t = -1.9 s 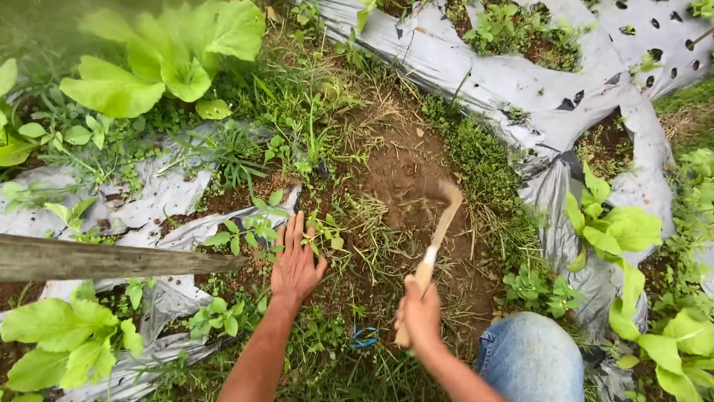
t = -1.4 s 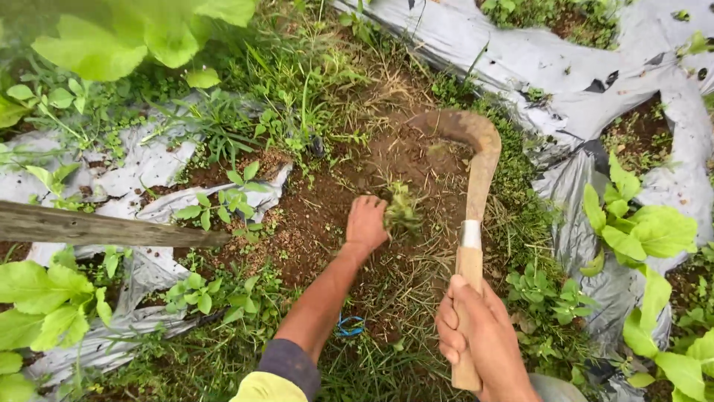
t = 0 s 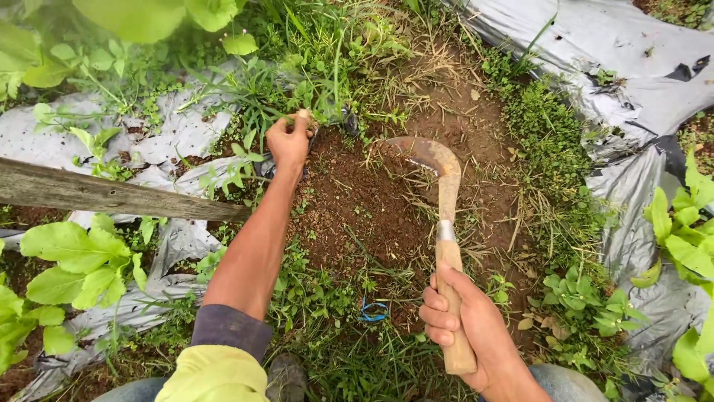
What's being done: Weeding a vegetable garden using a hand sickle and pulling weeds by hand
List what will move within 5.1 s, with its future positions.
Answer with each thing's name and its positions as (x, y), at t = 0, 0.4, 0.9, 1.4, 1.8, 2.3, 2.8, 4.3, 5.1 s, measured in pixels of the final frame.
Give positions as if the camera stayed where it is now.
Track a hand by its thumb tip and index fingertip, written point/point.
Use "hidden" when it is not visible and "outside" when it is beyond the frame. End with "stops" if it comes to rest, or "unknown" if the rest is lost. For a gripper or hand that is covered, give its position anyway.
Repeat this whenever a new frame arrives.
hand sickle with wooden handle: (446, 218) (447, 222) (442, 225) (451, 224) (450, 228) (409, 209) (363, 187) (553, 236) (542, 236)
tuft of grassy weeds: (321, 100) (321, 100) (312, 107) (318, 105) (316, 111) (310, 110) (287, 94) (393, 160) (466, 234)
left hand: (304, 115)/(303, 117) (309, 146)/(308, 116) (304, 141)/(298, 124) (306, 136)/(305, 119) (305, 139)/(296, 131) (309, 135)/(294, 130) (315, 139)/(300, 125) (340, 140)/(346, 130) (359, 152)/(348, 135)
right hand: (441, 266)/(437, 285) (441, 270)/(438, 293) (437, 274)/(433, 295) (445, 274)/(440, 292) (443, 276)/(438, 294) (390, 245)/(386, 257) (340, 226)/(334, 235) (549, 283)/(520, 310) (534, 287)/(511, 309)

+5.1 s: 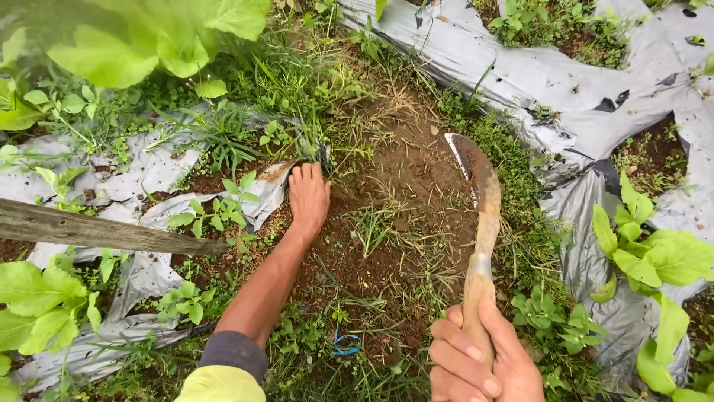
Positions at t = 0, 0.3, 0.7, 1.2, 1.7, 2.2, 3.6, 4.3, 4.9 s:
hand sickle with wooden handle: (483, 248) (481, 249) (479, 251) (480, 250) (480, 247) (484, 244) (395, 287) (380, 288) (457, 293)
left hand: (329, 183)/(317, 168) (357, 216)/(356, 226) (322, 184)/(308, 174) (349, 203)/(337, 177) (381, 271)/(381, 273) (382, 224)/(383, 223) (379, 229)/(388, 228) (373, 226)/(376, 218) (354, 217)/(352, 214)
right hand: (481, 298)/(459, 319) (480, 298)/(459, 323) (479, 297)/(458, 323) (480, 295)/(457, 318) (479, 290)/(456, 308) (486, 287)/(467, 307) (382, 318)/(373, 331) (368, 320)/(359, 335) (415, 315)/(407, 322)

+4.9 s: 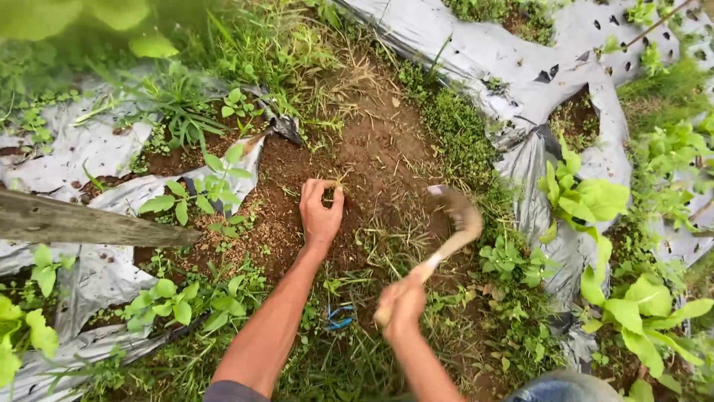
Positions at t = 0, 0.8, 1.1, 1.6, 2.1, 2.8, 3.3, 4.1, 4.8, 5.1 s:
hand sickle with wooden handle: (444, 251) (436, 266) (370, 287) (442, 229) (373, 217) (352, 205) (374, 181) stops
bunch of green weeds: (184, 106) (184, 106) (184, 106) (184, 106) (184, 106) (184, 106) (208, 90) (184, 59) (181, 39) (147, 59)
left hand: (338, 189)/(335, 187) (332, 183)/(327, 184) (328, 185)/(324, 181) (383, 248)/(382, 232) (291, 274)/(292, 270) (185, 115)/(197, 91) (233, 118)/(219, 134) (209, 80)/(209, 97) (198, 52)/(201, 85) (151, 56)/(164, 89)
right hand: (406, 277)/(402, 285) (404, 289)/(390, 299) (351, 324)/(344, 345) (415, 255)/(410, 270) (351, 258)/(347, 277) (329, 245)/(325, 257) (348, 214)/(347, 224) stops

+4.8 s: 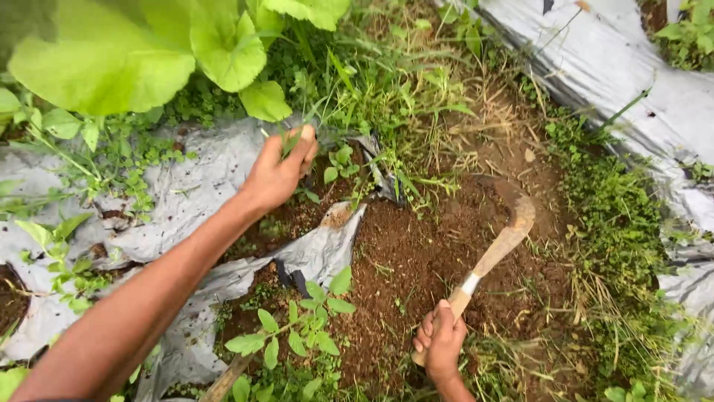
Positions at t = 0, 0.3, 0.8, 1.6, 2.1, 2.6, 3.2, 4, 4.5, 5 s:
hand sickle with wooden handle: (483, 268) (481, 269) (409, 255) (475, 285) (468, 290) stops
bunch of green weeds: (297, 136) (252, 198) (213, 214) (260, 335) (210, 223) (306, 169) (301, 166) (321, 205) (302, 194) (318, 203)
left hand: (311, 132)/(307, 165) (259, 144)/(267, 175) (242, 133)/(259, 155) (294, 177)/(274, 197) (268, 192)/(282, 187) (334, 165)/(345, 160) (319, 158)/(335, 139) (373, 207)/(368, 186) (351, 188)/(343, 150) (366, 205)/(366, 201)
right hand: (442, 305)/(436, 322) (439, 302)/(435, 318) (376, 305)/(365, 322) (433, 311)/(426, 319) (430, 319)/(421, 334) (429, 320)/(420, 337) stops

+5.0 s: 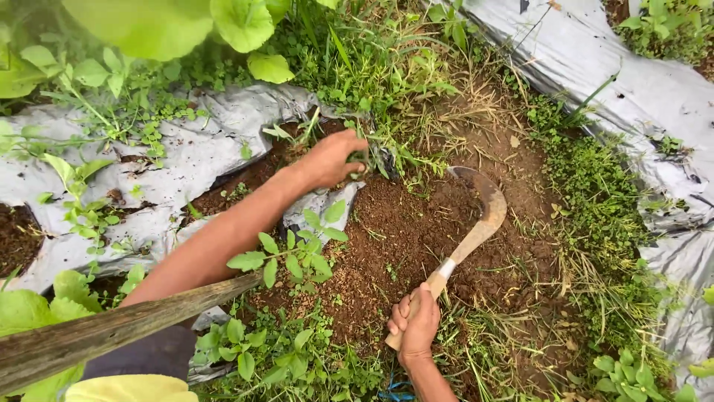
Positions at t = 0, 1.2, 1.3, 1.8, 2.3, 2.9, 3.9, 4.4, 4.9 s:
hand sickle with wooden handle: (459, 255) (461, 256) (461, 256) (460, 256) (461, 257) (459, 259) (460, 261) (453, 282) (440, 270)
bunch of green weeds: (318, 140) (321, 151) (315, 125) (244, 186) (229, 173) (197, 211) outside (91, 196) outside
left hand: (363, 171)/(363, 167) (313, 145)/(322, 142) (300, 106)/(311, 112) (240, 225)/(221, 197) (239, 177)/(226, 185) (208, 223)/(196, 212) (23, 247)/(18, 244) (104, 217)/(88, 200) outside
right hand: (422, 286)/(411, 303) (423, 286)/(413, 304) (423, 287)/(412, 307) (424, 287)/(413, 303) (424, 287)/(416, 303) (423, 287)/(417, 304) (424, 286)/(421, 304) (404, 310)/(400, 325) (401, 307)/(396, 320)

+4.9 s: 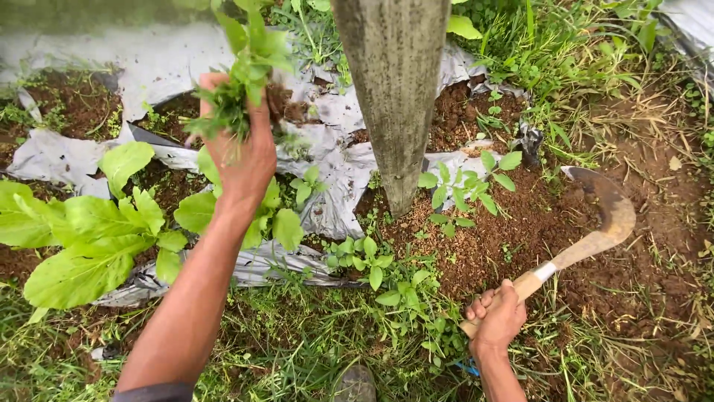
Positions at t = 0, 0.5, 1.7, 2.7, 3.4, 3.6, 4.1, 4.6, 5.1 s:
hand sickle with wooden handle: (562, 260) (560, 259) (558, 258) (558, 259) (503, 328) (509, 325) (471, 335) (541, 315) (513, 312)
bunch of green weeds: (236, 95) (307, 135) (327, 175) hidden hidden hidden hidden hidden hidden
broad-leaved weed plant: (363, 259) (363, 259) (363, 259) (389, 288) (408, 304) (407, 308) (421, 320) outside outside
left hand: (260, 89)/(244, 75) (294, 164)/(286, 146) (294, 189)/(307, 177) (347, 327)/(382, 325) (377, 313)/(400, 287) (374, 326)/(398, 294) (387, 341)/(412, 314) outside (408, 354)/(413, 352)
right hand: (504, 284)/(497, 294) (503, 283)/(497, 294) (503, 281)/(500, 292) (501, 283)/(500, 291) outside (486, 389)/outside outside/(483, 383) (520, 383)/outside (525, 392)/(520, 382)

